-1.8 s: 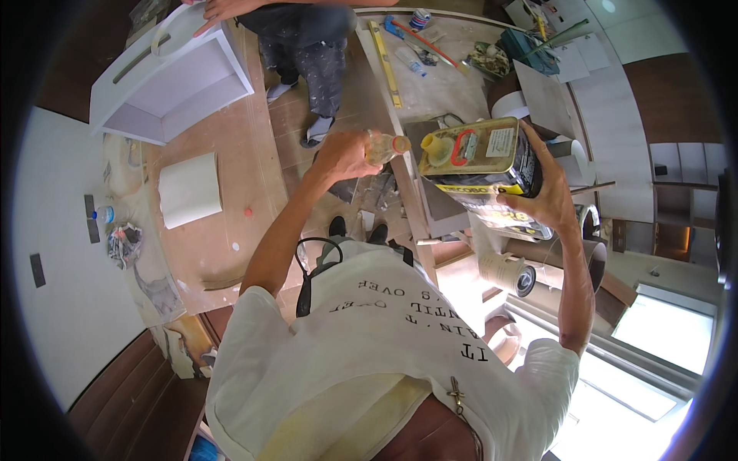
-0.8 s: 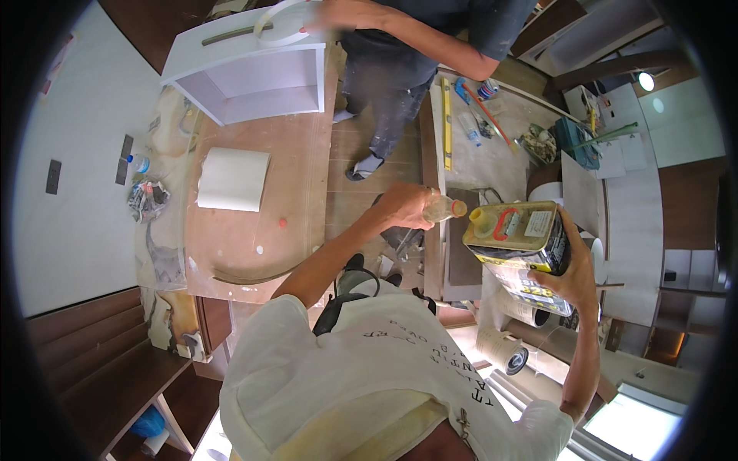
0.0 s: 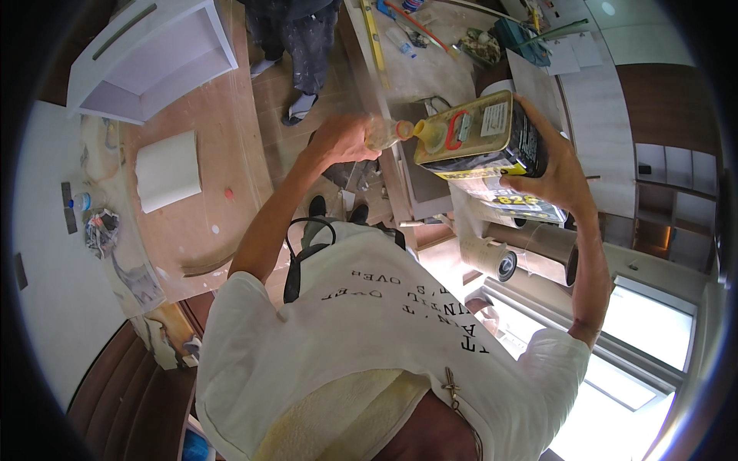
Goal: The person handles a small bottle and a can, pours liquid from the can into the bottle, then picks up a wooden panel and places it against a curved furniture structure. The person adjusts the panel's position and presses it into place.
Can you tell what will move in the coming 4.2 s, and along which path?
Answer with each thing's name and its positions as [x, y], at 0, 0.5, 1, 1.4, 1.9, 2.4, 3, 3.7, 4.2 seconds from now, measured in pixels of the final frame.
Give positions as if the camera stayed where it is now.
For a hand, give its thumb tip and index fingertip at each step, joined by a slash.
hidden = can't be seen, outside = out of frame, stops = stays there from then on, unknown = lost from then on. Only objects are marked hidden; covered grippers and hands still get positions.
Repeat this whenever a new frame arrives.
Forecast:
small clear plastic bottle: [383, 134] [390, 139] [395, 141] [400, 143] [406, 145] stops
rectangular metal adhesive can: [490, 156] [492, 155] [496, 151] [500, 152] [506, 155] [509, 157] [513, 167] [513, 159] [515, 157]
left hand: [374, 154]/[375, 123] [377, 157]/[380, 133] [380, 158]/[383, 137] [384, 161]/[390, 136] [390, 162]/[395, 139] [394, 162]/[398, 139] [395, 173]/[400, 146] [395, 166]/[397, 143] [394, 166]/[397, 142]
right hand: [508, 181]/[518, 98] [512, 177]/[512, 94] [514, 175]/[509, 91] [518, 174]/[513, 91] [524, 179]/[518, 96] [526, 182]/[521, 99] [530, 191]/[525, 105] [533, 185]/[525, 98] [535, 183]/[525, 94]

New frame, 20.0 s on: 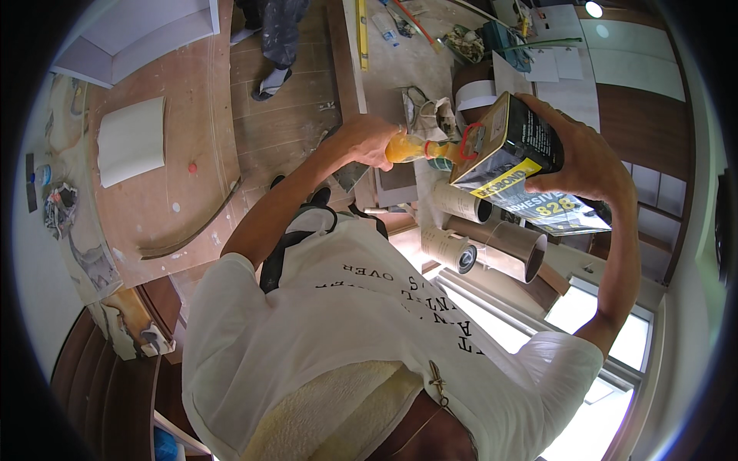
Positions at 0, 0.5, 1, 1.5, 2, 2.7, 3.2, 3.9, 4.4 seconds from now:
small clear plastic bottle: [404, 148] [405, 145] [406, 146] [409, 146] [413, 149] [415, 151] [410, 147] [417, 134] [429, 127]
rectangular metal adhesive can: [520, 161] [516, 162] [511, 167] [510, 172] [506, 179] [503, 182] [494, 181] [474, 162] [471, 174]
left hand: [385, 164]/[393, 139] [387, 163]/[395, 137] [389, 164]/[398, 137] [395, 166]/[402, 138] [398, 172]/[408, 137] [401, 173]/[409, 144] [395, 168]/[401, 141] [415, 162]/[415, 137] [425, 151]/[422, 126]
right hand: [539, 193]/[524, 98] [533, 189]/[528, 102] [532, 194]/[534, 112] [534, 201]/[544, 122] [532, 213]/[549, 139] [529, 219]/[552, 148] [523, 219]/[545, 144] [512, 207]/[549, 156] [505, 218]/[543, 178]

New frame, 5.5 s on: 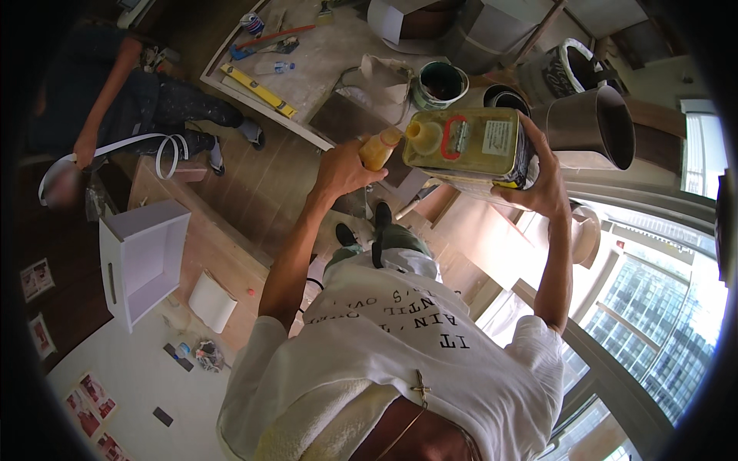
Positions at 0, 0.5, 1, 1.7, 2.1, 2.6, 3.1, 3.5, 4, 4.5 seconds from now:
small clear plastic bottle: [376, 151] [350, 135] [243, 158] [291, 186] [303, 207] [288, 235] [233, 340] [262, 351] [242, 324] [242, 302]
rectangular metal adhesive can: [473, 152] [485, 162] [465, 128] [485, 165] [472, 166] stops
small red bottle cap: [250, 292] [250, 292] [250, 292] [250, 292] [250, 292] [250, 292] [250, 292] [238, 306] [217, 330] [217, 319]
left hand: [385, 172]/[368, 142] [381, 153]/[367, 120] [275, 170]/[251, 150] [320, 195]/[303, 173] [327, 217]/[310, 198] [306, 243]/[286, 231] [242, 335]/[237, 339] [266, 348]/[260, 348] [250, 328]/[234, 322] [252, 315]/[237, 297]
right hand: [498, 189]/[517, 114] [487, 180]/[512, 136] [468, 151]/[485, 129] [492, 180]/[508, 183] [390, 125]/[386, 114] [381, 119]/[380, 112] [280, 269]/[273, 263] [262, 286]/[257, 282] [224, 327]/[220, 323] [228, 314]/[218, 312]

